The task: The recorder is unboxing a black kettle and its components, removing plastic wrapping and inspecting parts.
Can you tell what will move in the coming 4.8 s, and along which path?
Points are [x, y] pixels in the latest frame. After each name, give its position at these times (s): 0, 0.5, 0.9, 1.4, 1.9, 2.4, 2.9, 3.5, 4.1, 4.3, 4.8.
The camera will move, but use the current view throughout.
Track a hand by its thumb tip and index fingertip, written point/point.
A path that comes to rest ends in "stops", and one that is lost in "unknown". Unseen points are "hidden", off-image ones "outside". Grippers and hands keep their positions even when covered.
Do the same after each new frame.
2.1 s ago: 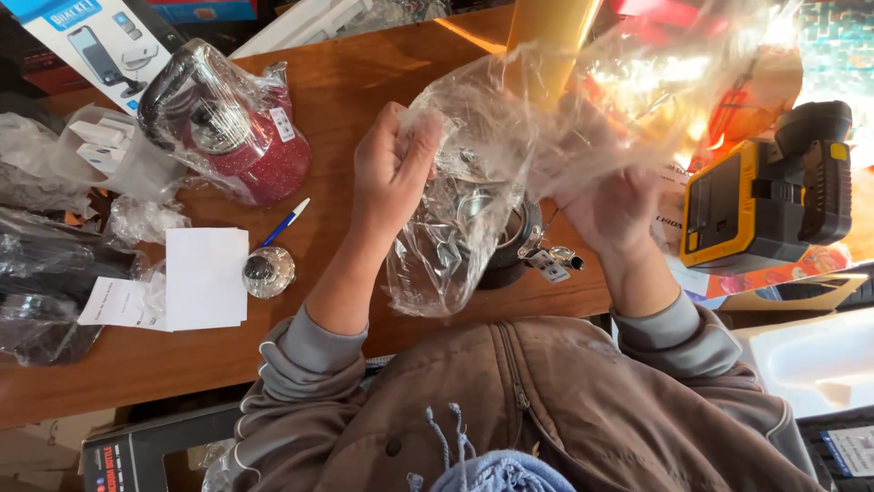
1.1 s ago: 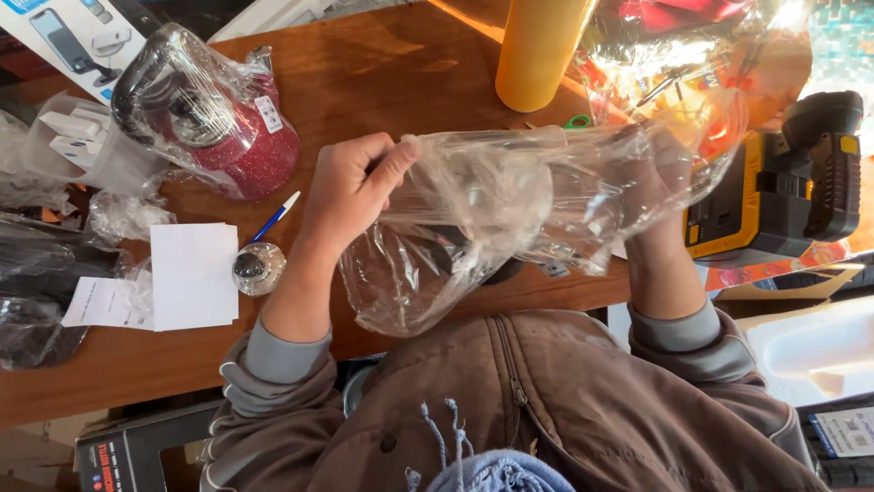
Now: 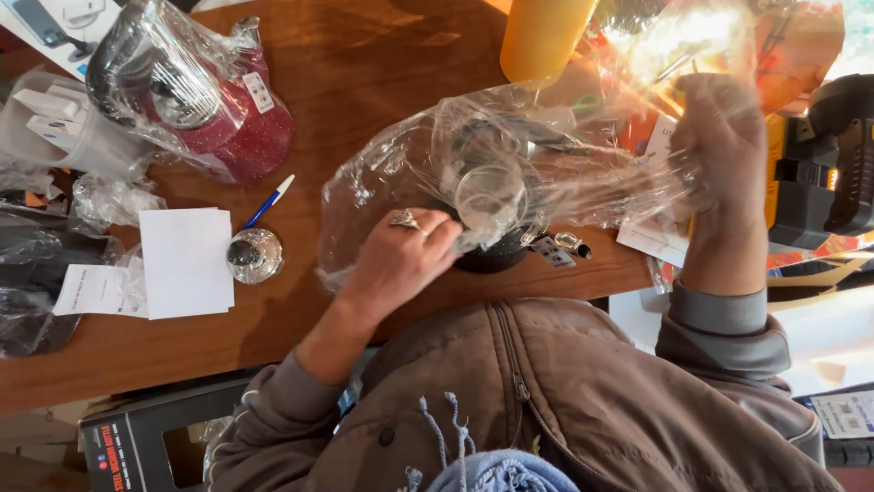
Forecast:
clear plastic wrap: [526, 171] [540, 144] [514, 144] [422, 145] [445, 131] [463, 134] [289, 120] [412, 167] [484, 139] [475, 130] hidden
left hand: [458, 248]/[452, 230] [289, 178]/[277, 169] [340, 150]/[339, 138] [173, 97]/[184, 159] [182, 90]/[195, 132] [494, 104]/[484, 37] [419, 162]/[446, 90] [436, 125]/[494, 153] [415, 202]/[442, 175] [438, 153]/[466, 145] [496, 159]/[527, 126]
right hand: [698, 83]/[689, 87] [813, 57]/[790, 79] [573, 185]/[623, 143] [672, 134]/[651, 143] [785, 112]/[766, 126] [474, 126]/[524, 34] [450, 289]/[455, 266] [444, 222]/[467, 102] [450, 250]/[467, 177] [453, 265]/[459, 172] [499, 178]/[500, 165]

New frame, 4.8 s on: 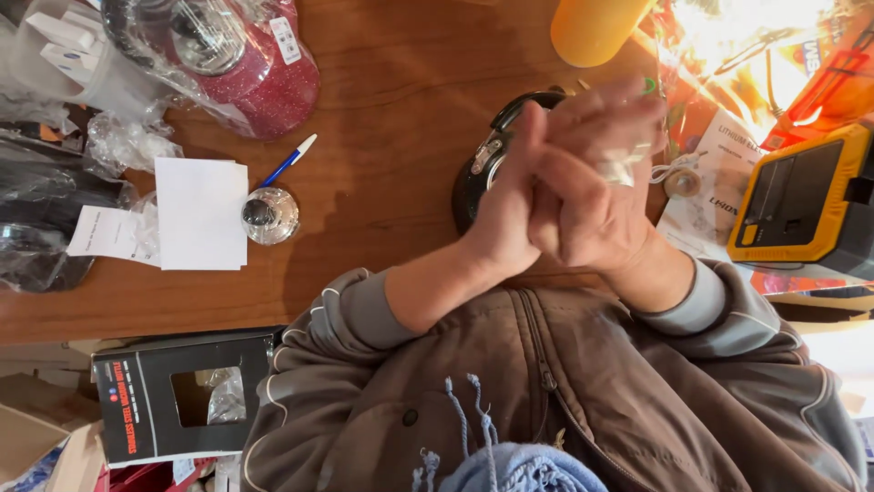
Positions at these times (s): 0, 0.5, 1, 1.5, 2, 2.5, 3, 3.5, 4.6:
black speckled kettle: [485, 178] [485, 178] [485, 178] [485, 178] [540, 206] [537, 185] [509, 189] [444, 121] [464, 117]
left hand: [544, 144]/[583, 110] [449, 170]/[456, 202] [35, 127]/[59, 141] [215, 150]/[148, 129] [525, 281]/[507, 179] [529, 251]/[513, 172] [514, 225]/[488, 174] [470, 159]/[423, 130] [494, 151]/[445, 125]
right hand: [545, 166]/[550, 153] [527, 264]/[526, 191] [664, 219]/[713, 144] [655, 198]/[693, 134] [621, 192]/[628, 163] [573, 229]/[595, 184] [576, 165]/[571, 134] [643, 90]/[643, 65] [566, 167]/[589, 124]

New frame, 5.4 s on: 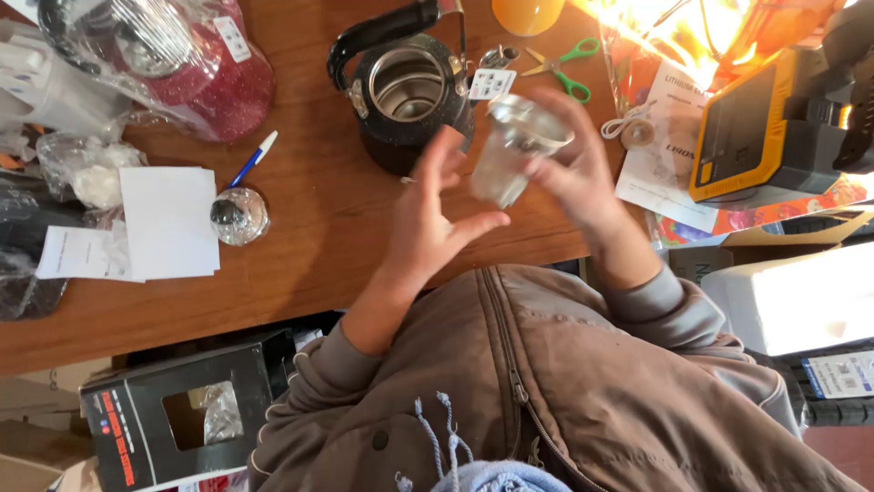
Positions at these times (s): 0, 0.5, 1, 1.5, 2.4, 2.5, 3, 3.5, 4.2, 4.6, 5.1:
black speckled kettle: [412, 107] [412, 107] [412, 107] [419, 103] [436, 94] [441, 94] [444, 86] [439, 88] [434, 92] [435, 94] [443, 99]
metal mesh tea infuser: [515, 150] [480, 163] [514, 72] [483, 84] [452, 71] [451, 72] [446, 68] [439, 71] [436, 77] [432, 76] [439, 80]
left hand: [503, 218]/[441, 134] [475, 200]/[461, 146] [407, 151]/[383, 120] [378, 114]/[336, 69] [398, 116]/[370, 76] [405, 113]/[376, 75] [392, 88]/[380, 59] [385, 89]/[374, 59] [385, 95]/[373, 67] [392, 106]/[362, 70] [397, 105]/[381, 81]
right hand: [529, 168]/[542, 94] [497, 209]/[494, 108] [525, 138]/[576, 32] [497, 139]/[525, 67] [452, 124]/[440, 95] [455, 123]/[440, 93] [449, 127]/[426, 87] [448, 120]/[421, 85] [426, 123]/[412, 77] [443, 127]/[426, 78] [537, 47]/outside

